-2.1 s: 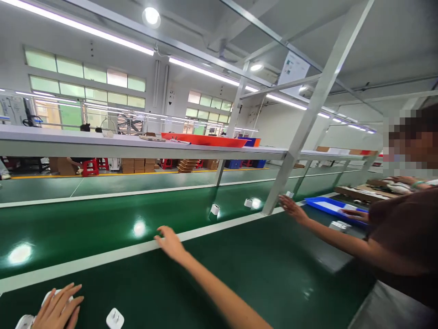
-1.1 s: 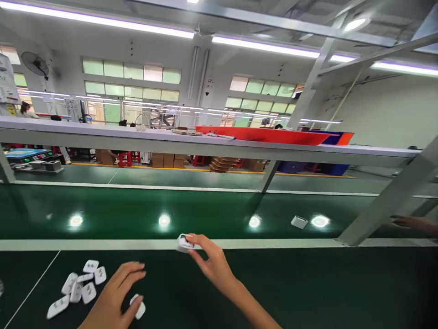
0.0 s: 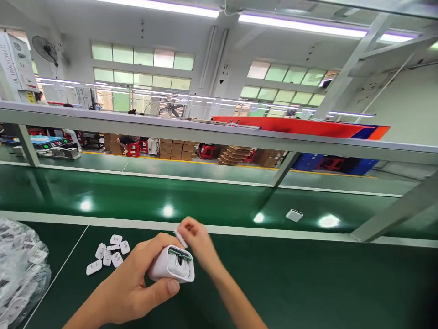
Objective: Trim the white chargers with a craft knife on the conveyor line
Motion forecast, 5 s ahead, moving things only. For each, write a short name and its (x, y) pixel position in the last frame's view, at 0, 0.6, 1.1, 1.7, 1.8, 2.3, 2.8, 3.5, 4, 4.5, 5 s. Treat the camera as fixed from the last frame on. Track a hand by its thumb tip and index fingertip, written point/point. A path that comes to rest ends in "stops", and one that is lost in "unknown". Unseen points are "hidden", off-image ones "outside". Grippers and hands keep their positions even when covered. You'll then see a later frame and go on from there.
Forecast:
white charger body: (172, 264) (202, 271) (206, 271) (210, 276) (218, 279) (204, 269) (213, 283) (193, 257) (181, 258) (168, 280) (153, 292)
white charger plug cap: (181, 239) (208, 271) (197, 270) (182, 244) hidden hidden hidden hidden hidden hidden hidden
left hand: (179, 278)/(182, 259) (201, 282)/(193, 254) (196, 280)/(192, 253) (184, 257)/(183, 243) (208, 298)/(195, 250) (184, 303)/(172, 262) outside/(179, 264) (189, 277)/(161, 263) (167, 268)/(168, 246) (153, 242)/(157, 229) (189, 293)/(180, 244)
right hand: (185, 225)/(189, 237) (210, 244)/(216, 263) (195, 255)/(208, 262) (189, 324)/(193, 247) (218, 303)/(197, 250) (209, 299)/(186, 241) outside/(199, 247) (204, 265)/(178, 251) (181, 254)/(187, 246) (172, 274)/(174, 275) (174, 247)/(161, 243)

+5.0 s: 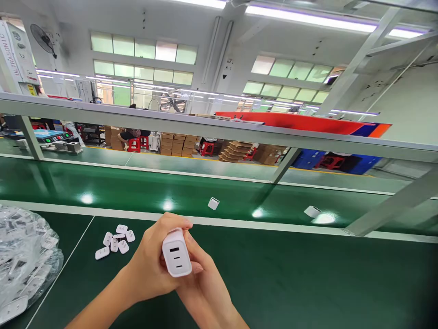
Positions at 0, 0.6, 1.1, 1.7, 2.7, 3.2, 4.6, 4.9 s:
white charger body: (177, 253) (131, 236) (96, 223) (111, 220) (147, 239) (152, 258) (185, 290) (184, 287)
silver craft knife: hidden hidden (244, 116) (158, 267) (190, 241) (219, 217) hidden (264, 286)
right hand: (184, 229)/(170, 227) (204, 177)/(203, 182) (260, 121)/(254, 123) (175, 269)/(168, 270) unknown

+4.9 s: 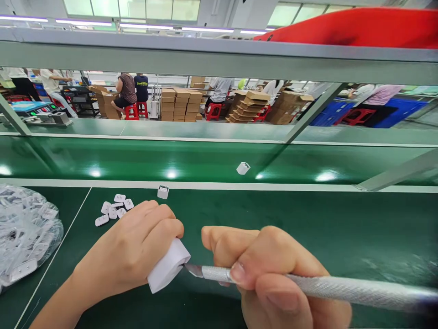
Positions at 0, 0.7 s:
white charger body: (168, 265) (168, 240)
silver craft knife: (287, 283) (308, 264)
left hand: (165, 230)/(174, 241) (165, 234)/(175, 225)

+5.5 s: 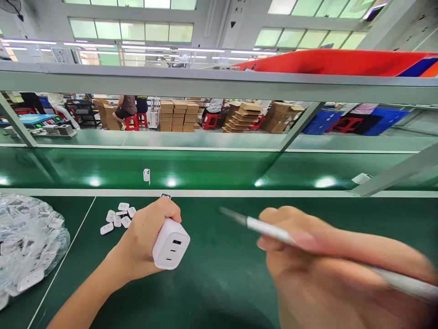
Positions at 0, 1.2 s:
white charger body: (171, 244) (180, 270)
silver craft knife: (308, 247) (208, 250)
left hand: (173, 238)/(176, 228) (179, 304)/(193, 245)
right hand: (267, 231)/(249, 224) (182, 273)/(176, 256)

